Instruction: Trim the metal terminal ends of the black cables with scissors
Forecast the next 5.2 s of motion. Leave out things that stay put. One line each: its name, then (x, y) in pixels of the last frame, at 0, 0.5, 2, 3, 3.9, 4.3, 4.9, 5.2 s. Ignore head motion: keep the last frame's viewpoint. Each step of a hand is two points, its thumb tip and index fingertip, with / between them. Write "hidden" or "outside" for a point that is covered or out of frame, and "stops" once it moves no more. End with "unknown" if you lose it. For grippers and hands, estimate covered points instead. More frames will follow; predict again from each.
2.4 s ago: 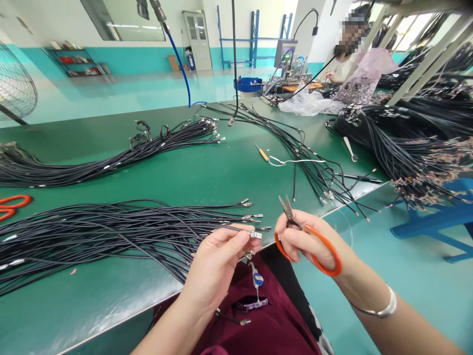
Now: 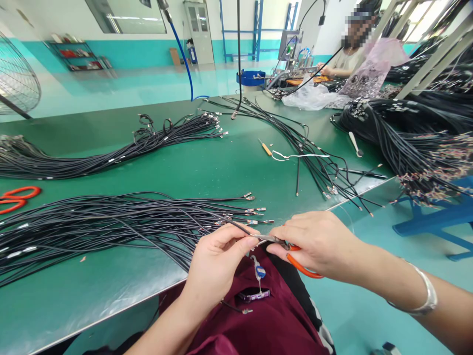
orange-handled scissors: (290, 253) (291, 254) (294, 256) (295, 254) (300, 224) (295, 222) (292, 230) (293, 230)
black cable with metal terminal: (236, 225) (237, 226) (237, 227) (237, 226) (239, 212) (236, 211) (234, 214) (233, 215)
left hand: (257, 238)/(261, 237) (257, 239)/(261, 240) (257, 241)/(261, 243) (259, 238)/(262, 243) (257, 219)/(253, 223) (252, 216)/(257, 217) (253, 221)/(254, 220) (251, 222)/(253, 221)
right hand: (272, 246)/(278, 244) (272, 247)/(277, 246) (275, 246)/(283, 249) (277, 246)/(282, 249) (271, 221)/(274, 214) (263, 219)/(267, 212) (261, 224)/(266, 217) (260, 225)/(265, 219)

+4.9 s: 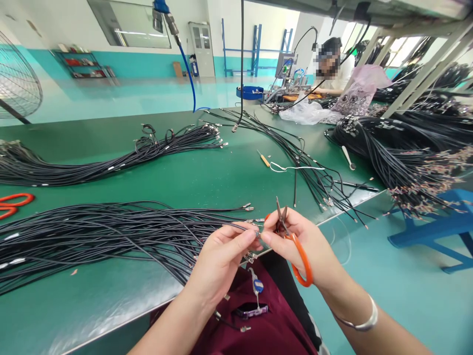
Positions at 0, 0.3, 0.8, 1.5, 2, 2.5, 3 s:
orange-handled scissors: (293, 243) (294, 243) (293, 244) (289, 260) stops
black cable with metal terminal: (236, 226) (235, 227) (233, 229) (239, 232) stops
left hand: (255, 233)/(256, 232) (253, 235)/(254, 234) (251, 238)/(255, 237) (254, 243)/(254, 245) (257, 250)/(253, 257) stops
right hand: (262, 237)/(267, 230) (261, 237)/(266, 232) (259, 239)/(265, 234) (264, 252)/(264, 241) (269, 254)/(269, 246) (269, 256)/(269, 252) (271, 255)/(273, 253)

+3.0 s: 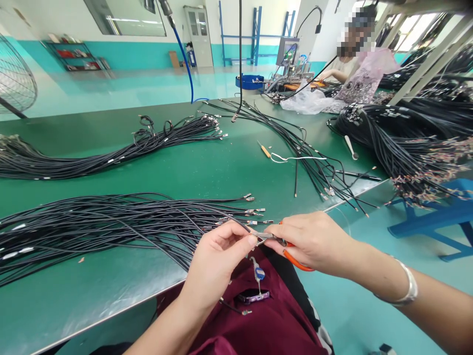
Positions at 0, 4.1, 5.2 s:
orange-handled scissors: (286, 248) hidden (255, 182)
bundle of black cables with white labels: (101, 224) (62, 267) (35, 263)
left hand: (258, 237)/(255, 242) outside (181, 239)/(185, 236)
right hand: (270, 241)/(272, 240) (207, 262)/(186, 238) (188, 218)/(192, 230)

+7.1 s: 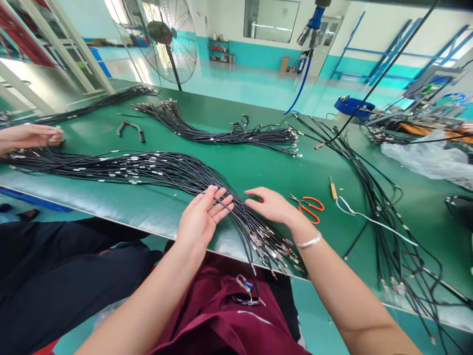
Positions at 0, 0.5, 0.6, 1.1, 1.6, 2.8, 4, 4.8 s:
black cable with metal terminal: (188, 192) (195, 190) (195, 195) (203, 194) (199, 180) (178, 185) (183, 192) (183, 189)
left hand: (215, 189)/(217, 190) (234, 197)/(241, 197) (251, 212)/(254, 212) (258, 230)/(261, 227) (260, 183)/(261, 179) (253, 181)/(258, 182) (256, 197)/(258, 183) (258, 203)/(265, 185)
right hand: (246, 201)/(244, 198) (259, 230)/(252, 227) (260, 232)/(252, 227) (272, 209)/(271, 207) (263, 177)/(261, 177) (308, 229)/(304, 228) (283, 224)/(276, 225) (275, 193)/(273, 196)

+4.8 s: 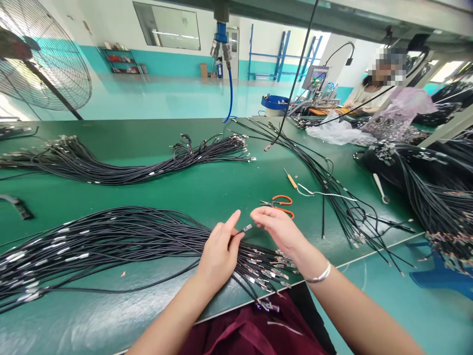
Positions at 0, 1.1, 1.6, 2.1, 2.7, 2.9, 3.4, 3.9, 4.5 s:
black cable with metal terminal: (133, 290) (141, 289) (190, 265) (224, 216) (162, 277) (120, 298) (87, 315) (114, 304) (114, 297)
thin white label strip: (325, 194) (325, 194) (325, 194) (310, 188) (290, 198) (253, 226) (233, 277) (236, 247) (248, 203)
left hand: (239, 235)/(239, 213) (236, 228)/(230, 209) (234, 226)/(223, 208) (229, 219)/(223, 222) (226, 221)/(225, 218) (217, 216)/(221, 214) (209, 218)/(210, 207) (207, 209)/(203, 201) (245, 236)/(243, 230)
right hand: (252, 218)/(251, 221) (280, 213)/(273, 223) (298, 242)/(287, 234) (315, 184)/(315, 182) (297, 192)/(287, 191) (257, 221)/(246, 226) (240, 269)/(227, 292) (231, 249)/(227, 247) (250, 187)/(249, 184)

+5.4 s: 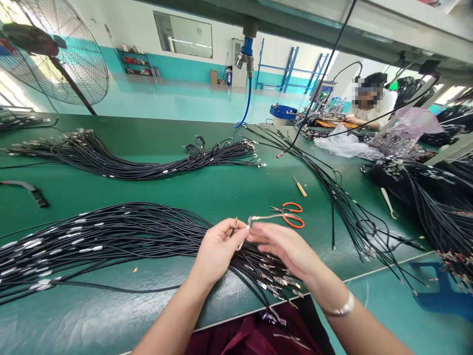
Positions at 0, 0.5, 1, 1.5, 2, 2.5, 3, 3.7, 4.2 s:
black cable with metal terminal: (137, 289) (136, 296) (135, 291) (139, 289) (139, 290) (137, 290) (137, 292) (103, 319) (94, 338)
thin white label strip: (251, 221) (255, 237) (248, 218) (256, 232) (258, 225) (260, 227) (261, 236) (227, 237) (231, 252)
left hand: (250, 229)/(249, 234) (254, 236)/(254, 240) (245, 229)/(248, 221) (251, 235)/(257, 233) (251, 235)/(255, 226) (255, 240)/(256, 236) (254, 235)/(250, 237) (227, 229)/(230, 216) (217, 234)/(223, 227)
right hand: (261, 227)/(253, 231) (259, 233)/(256, 234) (258, 225)/(258, 227) (258, 239)/(256, 242) (262, 239)/(258, 240) (259, 241)/(253, 244) (255, 244)/(246, 225) (239, 241)/(228, 239) (239, 243)/(233, 238)

